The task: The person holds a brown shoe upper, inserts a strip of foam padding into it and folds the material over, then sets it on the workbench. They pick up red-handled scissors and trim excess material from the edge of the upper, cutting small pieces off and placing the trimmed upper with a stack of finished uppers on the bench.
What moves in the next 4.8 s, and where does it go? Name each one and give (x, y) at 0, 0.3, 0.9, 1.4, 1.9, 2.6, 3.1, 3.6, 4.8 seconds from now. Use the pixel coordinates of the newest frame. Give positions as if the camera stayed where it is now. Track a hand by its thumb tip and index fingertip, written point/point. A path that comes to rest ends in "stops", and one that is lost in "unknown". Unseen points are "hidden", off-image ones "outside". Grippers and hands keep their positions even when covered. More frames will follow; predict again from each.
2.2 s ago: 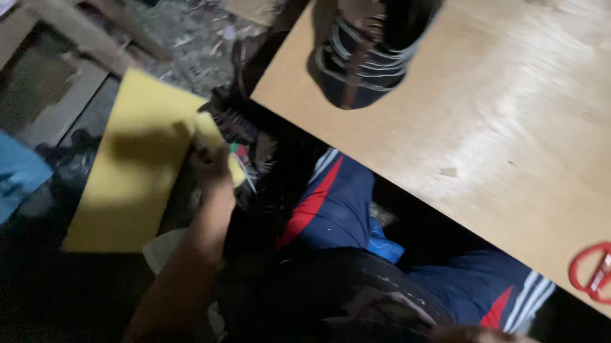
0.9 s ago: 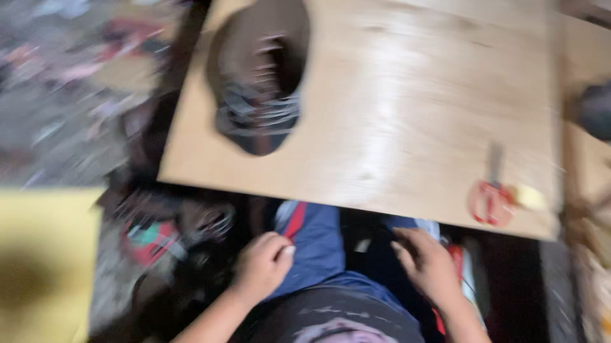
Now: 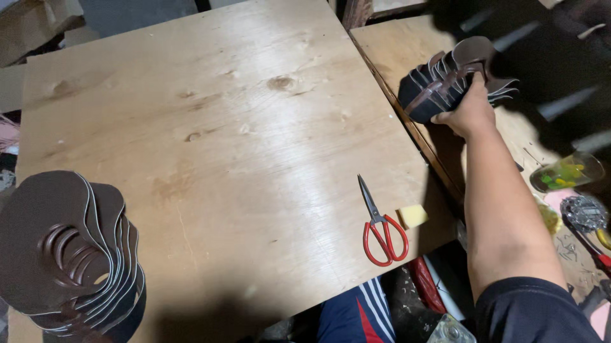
stack of nested shoe uppers: (451, 81) (413, 90) (347, 125) stops
red-handled scissors: (378, 223) (378, 223) (378, 223) (378, 223) (378, 223) (373, 214) (366, 228) (327, 336) outside
black and brown shoe upper: (50, 240) (50, 240) (50, 240) (105, 200) (260, 240) (238, 267) (260, 273) (253, 277) (271, 275)
black and brown shoe upper: hidden hidden hidden (88, 235) (246, 288) (213, 299) stops
right hand: (436, 121)/(472, 74) (398, 136)/(409, 113) (367, 183)/(373, 159) (317, 290)/(313, 268) (286, 274)/(284, 268) (362, 237)/(368, 222) (371, 252)/(368, 245) outside/(318, 336) outside

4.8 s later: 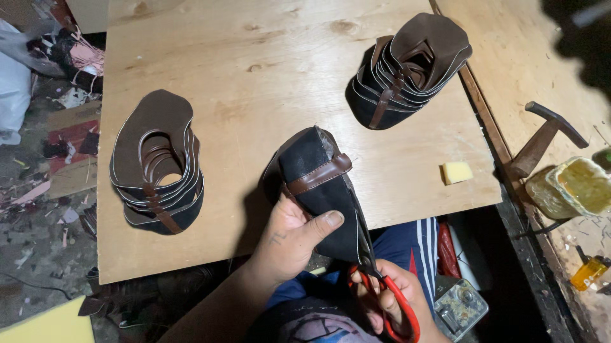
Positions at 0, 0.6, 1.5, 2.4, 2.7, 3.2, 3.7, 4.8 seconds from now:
red-handled scissors: (373, 272) (373, 270) (372, 267) (373, 267) (372, 265) (375, 269) (375, 255) (370, 256)
black and brown shoe upper: (320, 191) (326, 193) (332, 204) (333, 210) (334, 211) (336, 213) (325, 186) (321, 189)
left hand: (338, 217)/(331, 173) (333, 223)/(336, 180) (338, 222)/(342, 182) (330, 219)/(333, 186) (332, 227)/(336, 184) (337, 236)/(342, 191) (337, 218)/(332, 166) (331, 211)/(324, 162)
right hand: (392, 294)/(355, 277) (388, 291)/(356, 276) (385, 287)/(356, 276) (374, 285)/(360, 271) (370, 285)/(362, 269) (366, 280)/(364, 267) (372, 286)/(370, 252) (366, 283)/(362, 264)

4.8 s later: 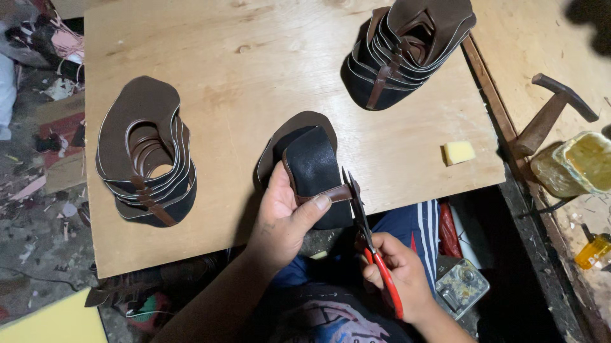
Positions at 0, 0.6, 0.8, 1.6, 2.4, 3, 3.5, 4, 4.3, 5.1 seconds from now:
red-handled scissors: (368, 242) (397, 227) (381, 231) (394, 215) (363, 259) (366, 263) (365, 258) (363, 259) (362, 254) (352, 254)
black and brown shoe upper: (313, 176) (260, 80) (240, 104) stops
black and brown shoe upper: (284, 145) (284, 145) (295, 160) (320, 204) (304, 202) (306, 198) (301, 185) (305, 188) (310, 194) (288, 186)
left hand: (326, 198)/(318, 147) (268, 127)/(246, 96) (292, 193)/(290, 180) (338, 262)/(348, 226) (318, 211)/(316, 181) (326, 218)/(329, 193) (316, 209)/(314, 174) (315, 214)/(314, 176) (321, 223)/(320, 183) (303, 198)/(303, 174)
right hand: (365, 268)/(361, 249) (389, 241)/(386, 236) (366, 251)/(376, 237) (365, 256)/(370, 223) (369, 284)/(354, 266) (368, 284)/(352, 266) (365, 281)/(353, 263) (374, 280)/(350, 271) (376, 276)/(349, 268) (346, 279)/(352, 256)

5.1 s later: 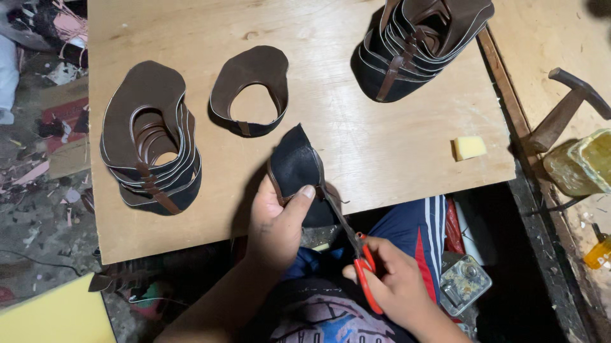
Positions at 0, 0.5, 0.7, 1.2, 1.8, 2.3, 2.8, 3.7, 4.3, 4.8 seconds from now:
red-handled scissors: (357, 248) (361, 254) (362, 254) (364, 254) (360, 254) (360, 250) (361, 249) (365, 249) (382, 242) (405, 212)
black and brown shoe upper: (301, 177) (308, 184) (307, 185) (313, 193) (313, 198) (319, 206) (322, 206) (307, 184) (320, 187) (286, 143)
left hand: (310, 190)/(310, 166) (311, 194)/(310, 168) (318, 196)/(313, 169) (319, 198)/(309, 167) (322, 202)/(312, 166) (330, 212)/(319, 170) (338, 222)/(331, 191) (334, 203)/(326, 177) (329, 210)/(326, 171) (265, 196)/(240, 165)
right hand: (350, 272)/(357, 249) (362, 274)/(354, 266) (363, 276)/(356, 262) (363, 274)/(354, 259) (361, 277)/(351, 264) (357, 274)/(350, 259) (355, 270)/(353, 254) (356, 274)/(356, 249) (376, 260)/(372, 245) (395, 231)/(409, 222)

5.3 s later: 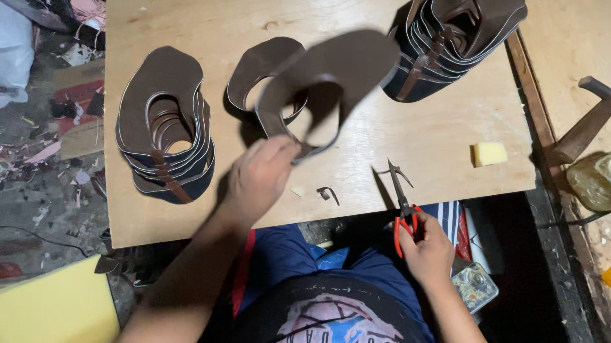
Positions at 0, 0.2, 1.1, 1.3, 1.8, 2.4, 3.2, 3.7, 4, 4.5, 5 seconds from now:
red-handled scissors: (405, 210) (400, 210) (405, 215) (421, 219) (386, 210) (412, 186) (412, 206) (404, 253) (396, 262) (387, 265) (387, 264)
black and brown shoe upper: (320, 93) (249, 43) (224, 14) stops
black and brown shoe upper: (160, 103) (160, 103) (160, 103) (160, 103) (226, 71) (373, 174) (350, 168) (345, 181) (332, 176) stops
black and brown shoe upper: hidden hidden hidden hidden (219, 102) (320, 140) (286, 156) stops
left hand: (287, 162)/(294, 150) (278, 107)/(277, 101) (217, 58)/(198, 22) (150, 107)/(109, 93) (187, 119)/(180, 114) (322, 183)/(315, 169) (333, 207)/(344, 154) (349, 205)/(342, 159) (343, 198)/(329, 152) stops
right hand: (400, 226)/(416, 216) (396, 227)/(413, 213) (402, 229)/(409, 217) (444, 229)/(400, 230) (367, 233)/(369, 211) (371, 196)/(387, 186) (396, 226)/(396, 212) (406, 280)/(383, 256) (396, 286)/(375, 266) (406, 290)/(369, 274) (401, 287)/(370, 273)

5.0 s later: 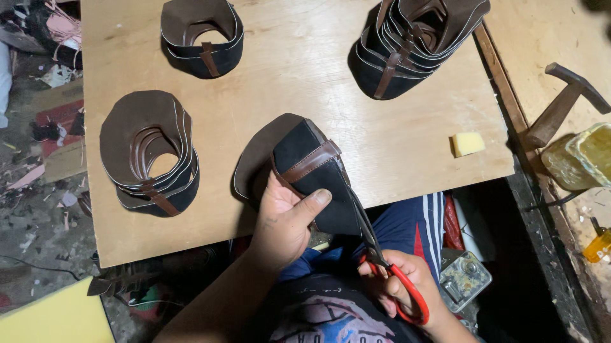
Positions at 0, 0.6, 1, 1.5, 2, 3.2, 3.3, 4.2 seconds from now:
red-handled scissors: (378, 259) (376, 256) (373, 255) (372, 253) (377, 251) (403, 226) (427, 210) (375, 215)
black and brown shoe upper: (315, 176) (319, 176) (318, 178) (325, 183) (317, 175) (313, 173) (332, 178) (332, 169)
left hand: (325, 196)/(312, 153) (328, 200)/(326, 164) (327, 200)/(324, 164) (332, 204)/(334, 167) (310, 184)/(321, 158) (319, 199)/(328, 169) (335, 212)/(346, 180) (346, 196)/(348, 184)
right hand: (393, 281)/(363, 270) (374, 278)/(363, 260) (379, 276)/(356, 263) (385, 275)/(358, 266) (379, 273)/(365, 263) (382, 256)/(389, 231) (391, 240)/(405, 212) (357, 233)/(368, 206)

